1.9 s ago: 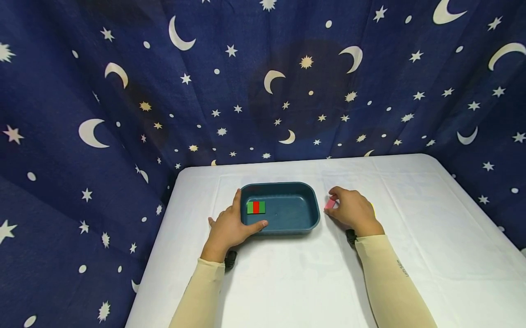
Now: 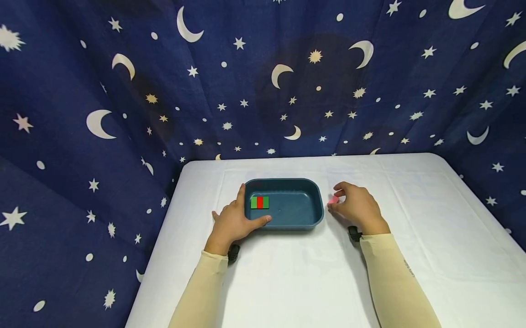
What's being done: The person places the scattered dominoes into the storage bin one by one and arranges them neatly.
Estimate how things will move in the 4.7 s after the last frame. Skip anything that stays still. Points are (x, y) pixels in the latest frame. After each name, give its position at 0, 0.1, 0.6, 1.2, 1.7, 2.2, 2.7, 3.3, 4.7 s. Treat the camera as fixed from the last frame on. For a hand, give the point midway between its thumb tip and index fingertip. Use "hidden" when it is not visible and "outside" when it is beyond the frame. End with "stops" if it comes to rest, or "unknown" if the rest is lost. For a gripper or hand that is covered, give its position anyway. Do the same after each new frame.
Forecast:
pink domino: (334, 200) (333, 198) (331, 186) (313, 177) (290, 177) (272, 187) (270, 196) (271, 201) (270, 202)
right hand: (342, 197) (342, 194) (339, 183) (321, 175) (297, 176) (280, 187) (275, 196) (277, 201) (279, 200)

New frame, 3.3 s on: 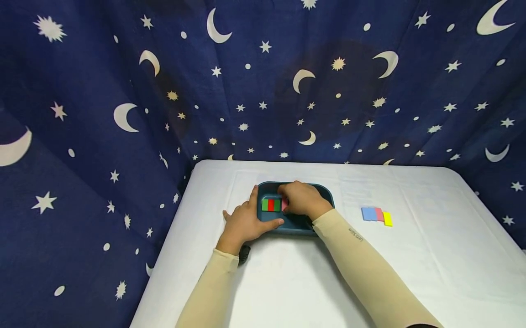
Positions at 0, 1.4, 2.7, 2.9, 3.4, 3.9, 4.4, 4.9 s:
right hand: (290, 204) (292, 204) (367, 203) (375, 207) (383, 211) (379, 212) stops

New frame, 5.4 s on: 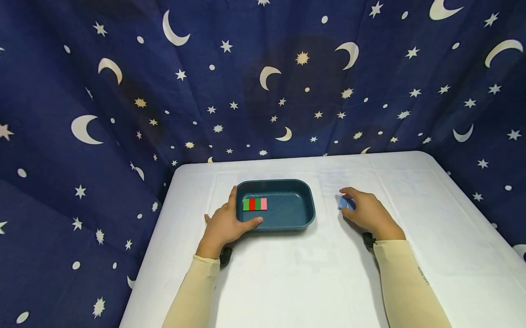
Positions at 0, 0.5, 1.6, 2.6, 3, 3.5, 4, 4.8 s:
light blue domino: (342, 202) (337, 201) (287, 177) (268, 201) stops
right hand: (352, 200) (345, 196) (293, 174) (275, 199) (276, 203) (275, 206) (274, 196) (332, 191)

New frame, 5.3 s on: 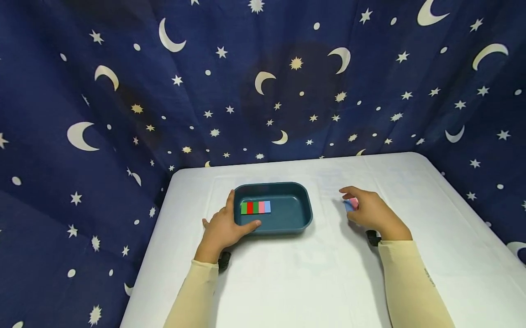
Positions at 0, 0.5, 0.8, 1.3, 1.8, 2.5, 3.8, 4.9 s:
light blue domino: (349, 207) (349, 207) (348, 206) (349, 206) (348, 206) (344, 205) (308, 182) (267, 203)
right hand: (354, 203) (358, 203) (357, 204) (358, 204) (358, 205) (354, 203) (317, 179) (273, 199)

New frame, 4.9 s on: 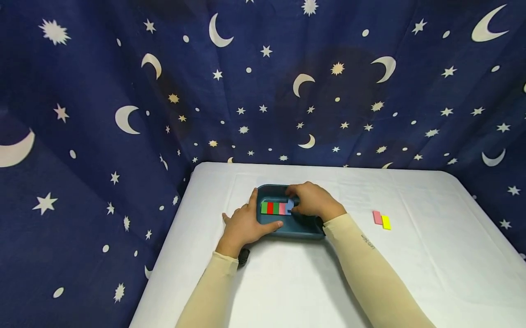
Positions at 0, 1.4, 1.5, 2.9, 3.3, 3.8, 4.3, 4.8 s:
right hand: (298, 203) (301, 208) (300, 207) (380, 211) (388, 215) stops

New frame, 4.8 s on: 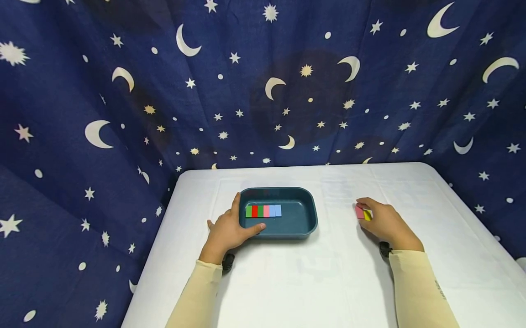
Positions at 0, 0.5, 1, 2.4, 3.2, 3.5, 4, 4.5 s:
pink domino: (359, 211) (359, 212) (359, 212) (317, 188) (274, 191) (279, 203) (281, 209) (282, 209)
right hand: (368, 211) (367, 210) (367, 210) (324, 184) (280, 189) (283, 201) (288, 205) (288, 206)

